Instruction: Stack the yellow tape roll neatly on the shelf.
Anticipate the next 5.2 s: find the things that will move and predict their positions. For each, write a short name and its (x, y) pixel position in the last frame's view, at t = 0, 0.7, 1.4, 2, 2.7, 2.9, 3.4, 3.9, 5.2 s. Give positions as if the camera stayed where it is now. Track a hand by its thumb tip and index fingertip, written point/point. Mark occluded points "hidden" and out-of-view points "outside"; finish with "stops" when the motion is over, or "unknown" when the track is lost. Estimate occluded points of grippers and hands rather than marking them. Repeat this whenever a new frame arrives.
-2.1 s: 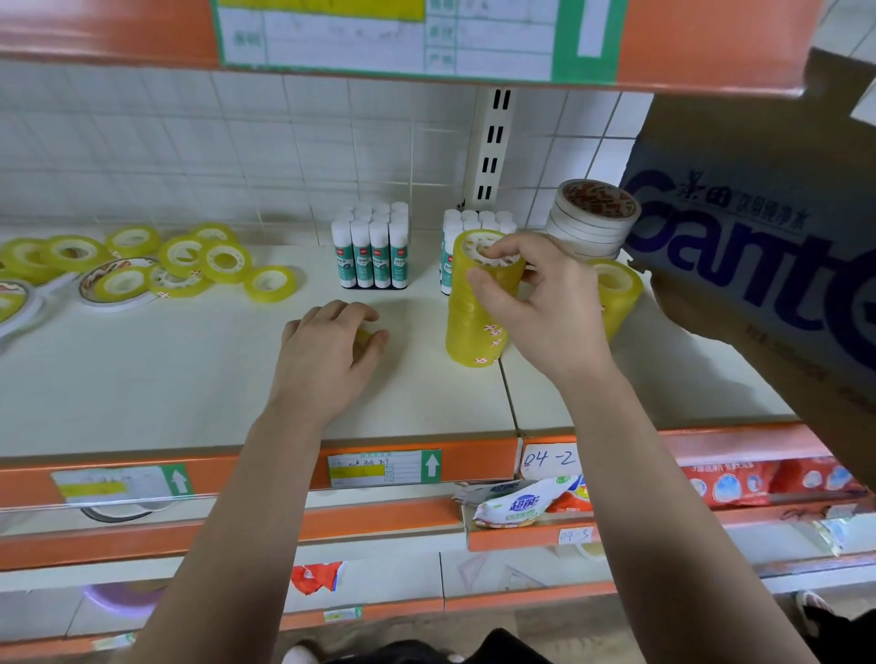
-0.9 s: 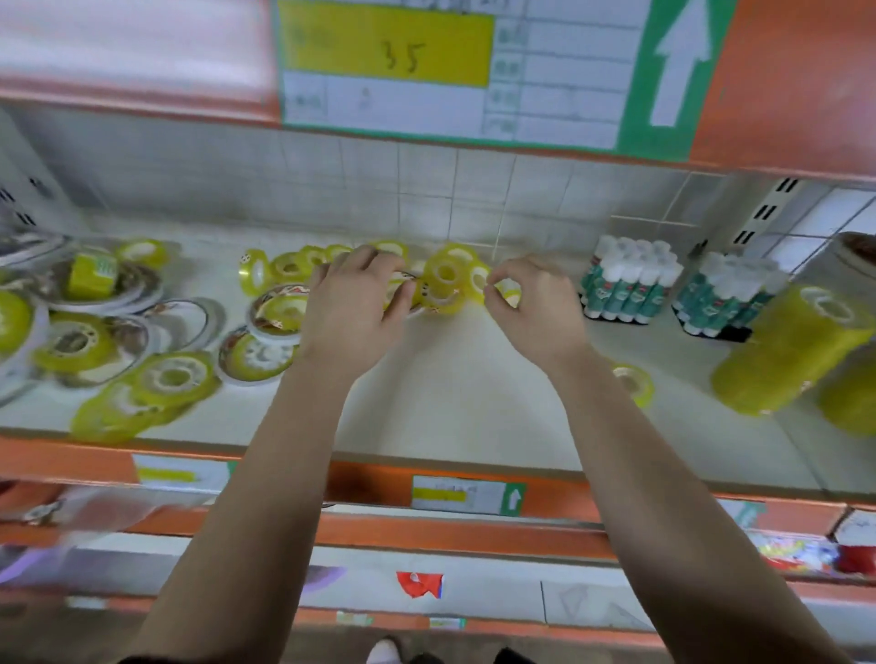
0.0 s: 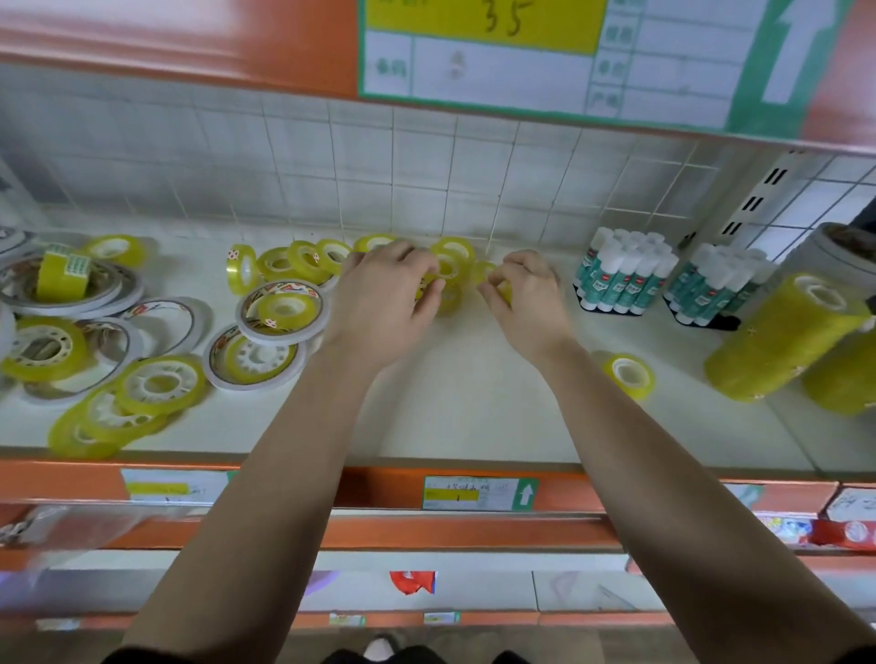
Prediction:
small yellow tape roll: (497, 283) (567, 309) (844, 299) outside outside outside outside outside hidden
small yellow tape roll: (438, 268) (448, 272) (690, 283) (810, 305) (794, 312) (794, 313) (803, 319) (806, 326) outside
left hand: (434, 280)/(426, 276) (452, 293)/(441, 275) (751, 316)/(726, 300) outside/(867, 331) outside/(842, 334) outside/(843, 335) outside/(846, 342) outside/(845, 347) outside
right hand: (484, 289)/(492, 289) (551, 323)/(563, 320) (837, 323)/(840, 311) outside outside outside outside outside outside

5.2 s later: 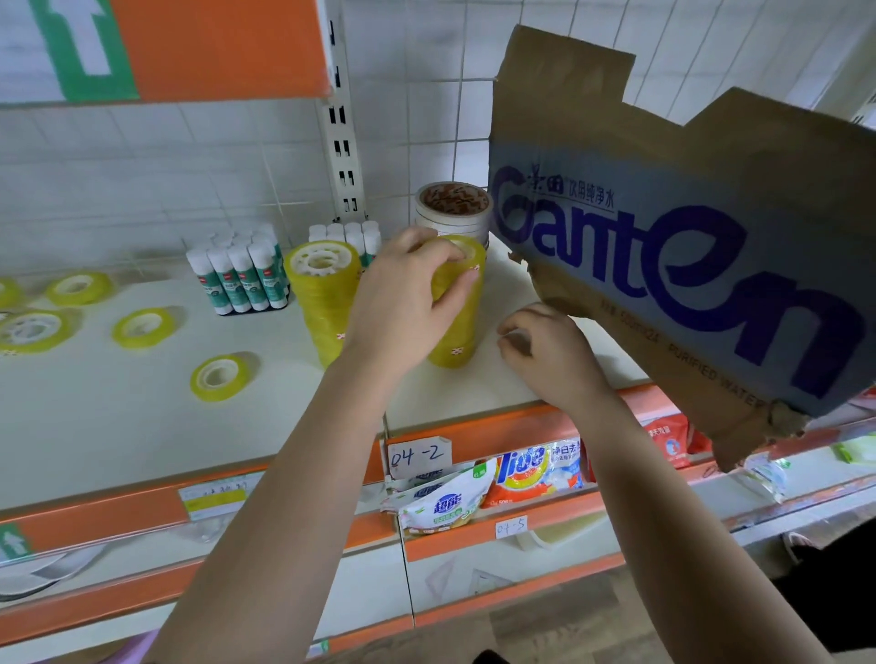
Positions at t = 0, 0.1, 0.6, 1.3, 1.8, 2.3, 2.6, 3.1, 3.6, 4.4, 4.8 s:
yellow tape roll with spoked core: (30, 330) (30, 330) (30, 330) (30, 330) (30, 330) (30, 330) (30, 330) (40, 329) (49, 338) (88, 312) (197, 249)
small yellow tape roll: outside outside outside outside outside outside outside outside outside outside (109, 320)
left hand: (474, 270)/(460, 259) (474, 276)/(458, 258) (474, 273)/(454, 259) (457, 274)/(437, 220) (268, 260)/(268, 245) outside outside outside outside outside (99, 329)/(114, 329)
right hand: (504, 342)/(502, 335) (504, 342)/(502, 335) (502, 340)/(502, 334) (507, 329)/(505, 318) (473, 217)/(462, 205) (48, 302)/(40, 288) outside (12, 353)/(44, 340) (27, 360)/(48, 353) (56, 340)/(89, 328) (171, 276)/(205, 264)

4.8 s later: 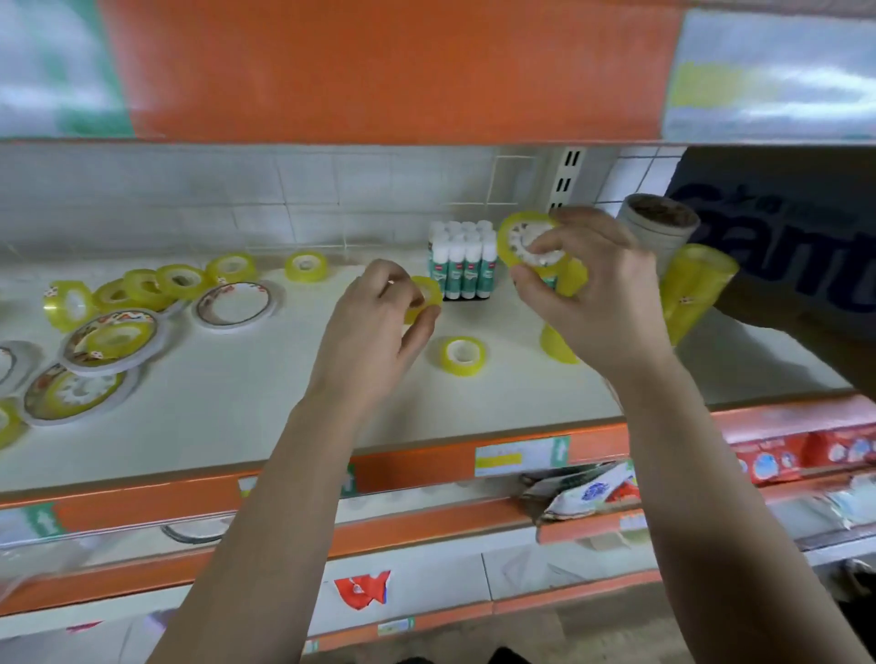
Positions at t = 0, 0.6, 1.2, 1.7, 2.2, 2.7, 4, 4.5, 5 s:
yellow tape roll with spoked core: (532, 242) (598, 254) stops
small yellow tape roll: (420, 297) (466, 330) (464, 334) (463, 337) (463, 336) (458, 330) (450, 345) (458, 336) (668, 219)
left hand: (431, 304)/(411, 305) (484, 339)/(461, 342) (483, 342)/(460, 346) (483, 343)/(460, 348) (485, 345)/(461, 348) (482, 339)/(457, 343) (463, 365)/(452, 353) (473, 347)/(460, 340) (693, 245)/(668, 232)
right hand: (523, 264)/(538, 256) (599, 267)/(594, 262) (589, 275)/(592, 261) (592, 272)/(591, 253) (588, 275)/(599, 257) (592, 273)/(620, 233) (652, 243)/(649, 231) (678, 240)/(673, 227) (782, 262)/(765, 246)

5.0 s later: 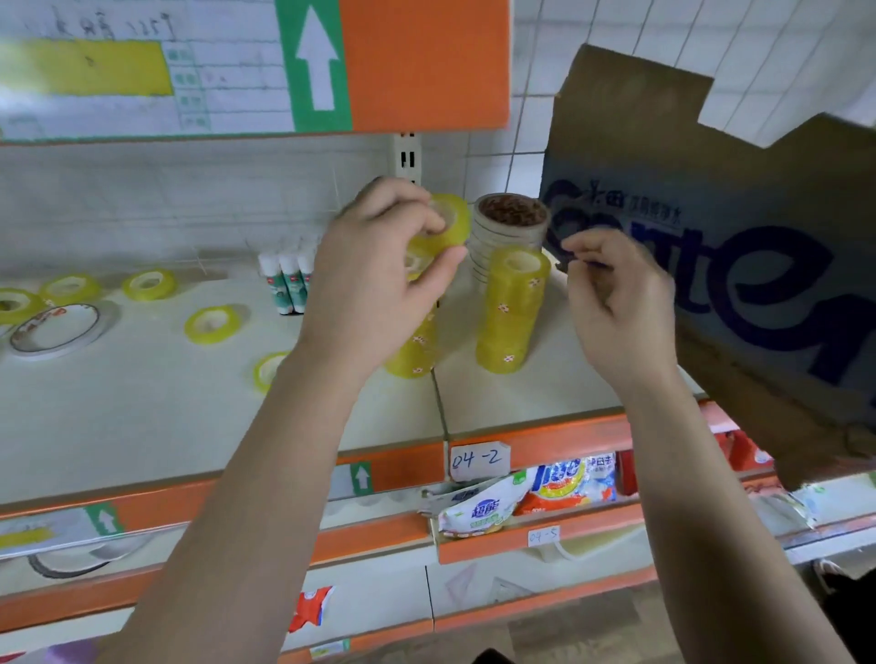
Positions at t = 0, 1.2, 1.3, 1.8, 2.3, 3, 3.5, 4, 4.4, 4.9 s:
small yellow tape roll: (439, 222) (524, 258) stops
small yellow tape roll: (12, 305) (12, 305) (12, 305) (12, 305) (12, 305) (12, 305) (12, 305) (15, 302) (17, 309) (75, 315)
left hand: (455, 249)/(436, 236) (544, 278)/(525, 259) (550, 275)/(527, 258) (544, 270)/(523, 225) (369, 265)/(363, 248) outside outside outside outside outside
right hand: (583, 262)/(568, 246) (558, 345)/(554, 335) (558, 346)/(554, 335) (570, 330)/(568, 312) (521, 222)/(510, 208) (51, 304)/(49, 285) outside outside/(22, 302) outside/(15, 322) (57, 335)/(75, 329)

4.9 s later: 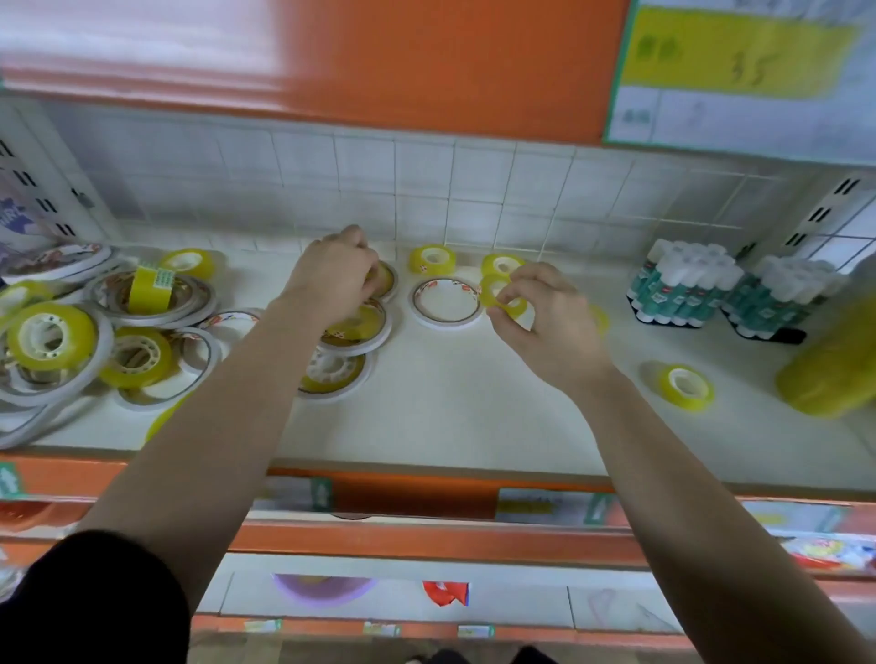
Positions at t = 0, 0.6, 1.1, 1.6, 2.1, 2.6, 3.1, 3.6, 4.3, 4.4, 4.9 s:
small yellow tape roll: (504, 296) (660, 293) outside outside outside outside outside outside hidden hidden hidden
small yellow tape roll: (370, 274) (555, 264) (730, 307) (764, 321) (865, 318) outside outside outside outside outside outside
left hand: (377, 276)/(369, 268) (571, 289)/(549, 277) (762, 334)/(731, 323) (790, 347)/(771, 336) outside/(866, 332) outside outside outside outside outside outside
right hand: (492, 313)/(501, 309) (646, 303)/(650, 305) outside outside outside outside outside outside outside outside outside

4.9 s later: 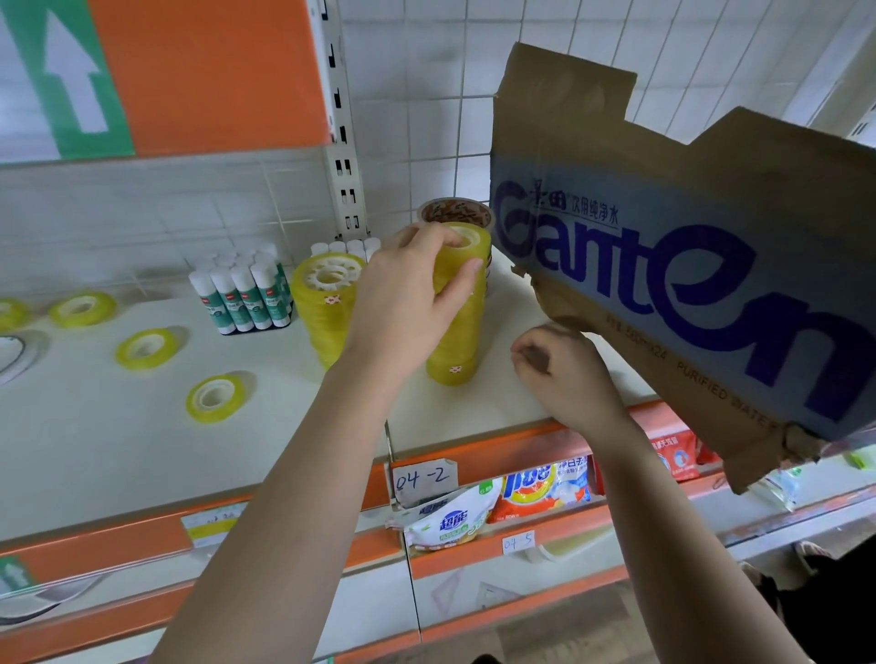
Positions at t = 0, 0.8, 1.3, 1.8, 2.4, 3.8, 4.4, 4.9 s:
left hand: (470, 255)/(456, 238) (469, 258)/(440, 206) (396, 257)/(388, 237) (137, 323)/(141, 297) outside outside outside outside
right hand: (518, 358)/(514, 356) (519, 356)/(514, 355) (541, 290)/(534, 275) (276, 244)/(274, 236) outside outside outside outside

